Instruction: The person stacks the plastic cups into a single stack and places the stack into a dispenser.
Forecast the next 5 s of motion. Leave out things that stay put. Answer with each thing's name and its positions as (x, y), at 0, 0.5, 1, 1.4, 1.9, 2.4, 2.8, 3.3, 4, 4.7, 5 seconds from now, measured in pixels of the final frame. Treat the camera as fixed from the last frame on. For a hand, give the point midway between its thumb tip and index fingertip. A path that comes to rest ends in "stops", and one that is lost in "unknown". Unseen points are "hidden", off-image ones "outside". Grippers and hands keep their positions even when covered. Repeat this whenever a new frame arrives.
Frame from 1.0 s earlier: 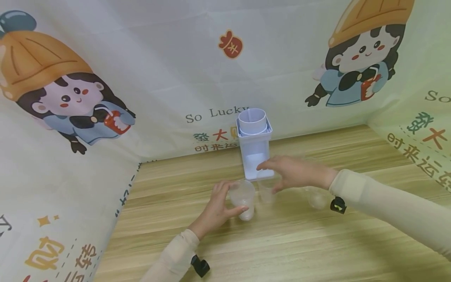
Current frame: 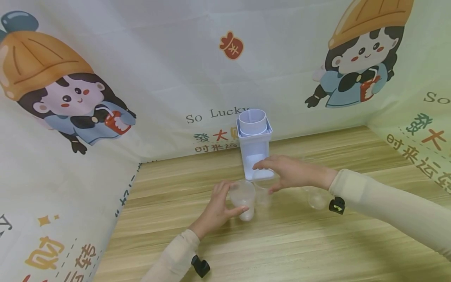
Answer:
clear plastic cup: (264, 186) (264, 184) (264, 177) (263, 171) (259, 167) (250, 168) (242, 172) (241, 177) (242, 188) (242, 194) (242, 195)
right hand: (254, 177) (253, 175) (254, 169) (254, 162) (251, 157) (241, 160) (234, 165) (234, 170) (233, 180) (233, 186) (233, 188)

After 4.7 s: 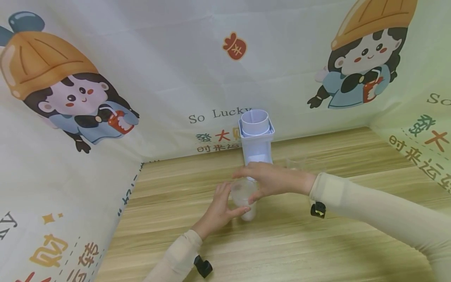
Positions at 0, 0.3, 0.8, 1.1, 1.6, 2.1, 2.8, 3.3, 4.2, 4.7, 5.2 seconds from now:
stack of translucent plastic cups: (245, 201) (245, 201) (245, 201) (245, 199) (245, 198) (246, 198) (247, 197) (247, 196) (248, 195) stops
clear plastic cup: (295, 165) (295, 165) (295, 165) (295, 165) (295, 165) (295, 165) (295, 162) (295, 162) (282, 170) (279, 173) (276, 165)
left hand: (239, 191) (239, 192) (239, 192) (240, 192) (239, 186) (240, 185) (240, 184) (240, 184) (241, 183) stops
right hand: (235, 186) (235, 188) (235, 188) (240, 184) (264, 165) (282, 151) (283, 152) (282, 153) (269, 161) (266, 164) (264, 154)

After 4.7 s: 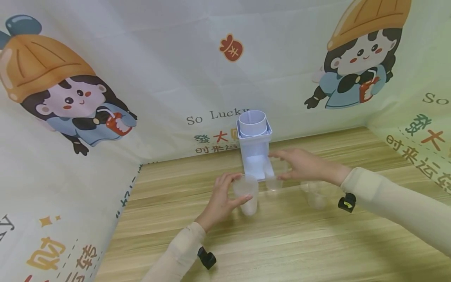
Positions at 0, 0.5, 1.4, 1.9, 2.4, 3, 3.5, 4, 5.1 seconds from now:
clear plastic cup: (276, 173) (272, 165) (250, 162) (248, 168) (249, 180) (250, 184) (250, 185) hidden hidden
right hand: (264, 164) (262, 155) (242, 152) (237, 161) (241, 170) (242, 174) (242, 176) (256, 159) (294, 163)

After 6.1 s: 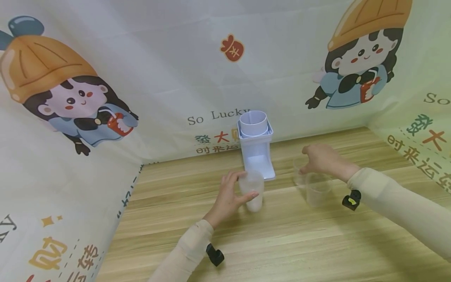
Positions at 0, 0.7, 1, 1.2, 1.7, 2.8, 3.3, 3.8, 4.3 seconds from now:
clear plastic cup: (303, 172) (295, 175) (290, 179) (285, 181) (281, 175) (271, 157) (256, 160) (254, 169) (252, 181)
right hand: (291, 161) (284, 164) (278, 169) (275, 170) (271, 165) (261, 147) (248, 151) (243, 161) (242, 170)

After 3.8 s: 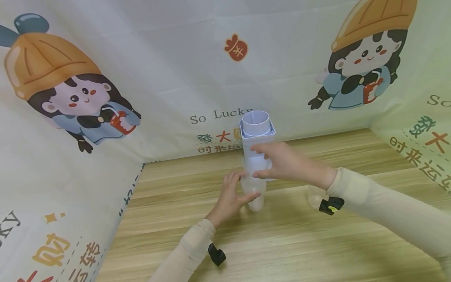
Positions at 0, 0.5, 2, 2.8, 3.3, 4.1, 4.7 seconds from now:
clear plastic cup: (256, 168) (254, 181) hidden hidden hidden hidden hidden
clear plastic cup: (317, 196) (317, 196) (317, 196) (320, 189) (299, 189) (284, 175) (268, 155)
right hand: (245, 161) (243, 170) (287, 167) (301, 178) (283, 177) (267, 164) (254, 146)

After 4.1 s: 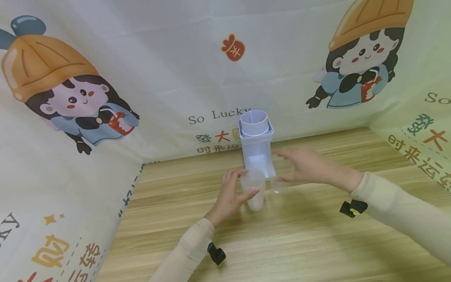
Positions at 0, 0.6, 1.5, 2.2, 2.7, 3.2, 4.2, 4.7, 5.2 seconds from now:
stack of translucent plastic cups: (254, 189) (254, 189) (254, 189) (254, 190) (254, 189) (255, 188) (254, 105) (251, 88) (250, 91)
clear plastic cup: (281, 174) (264, 154) (252, 161) (252, 179) (253, 182) hidden hidden hidden hidden
left hand: (246, 177) (245, 177) (246, 178) (246, 177) (245, 180) (245, 183) (243, 106) (240, 86) (239, 91)
right hand: (266, 163) (252, 146) (240, 152) (241, 170) (244, 172) (250, 172) (249, 92) (245, 71) (244, 77)

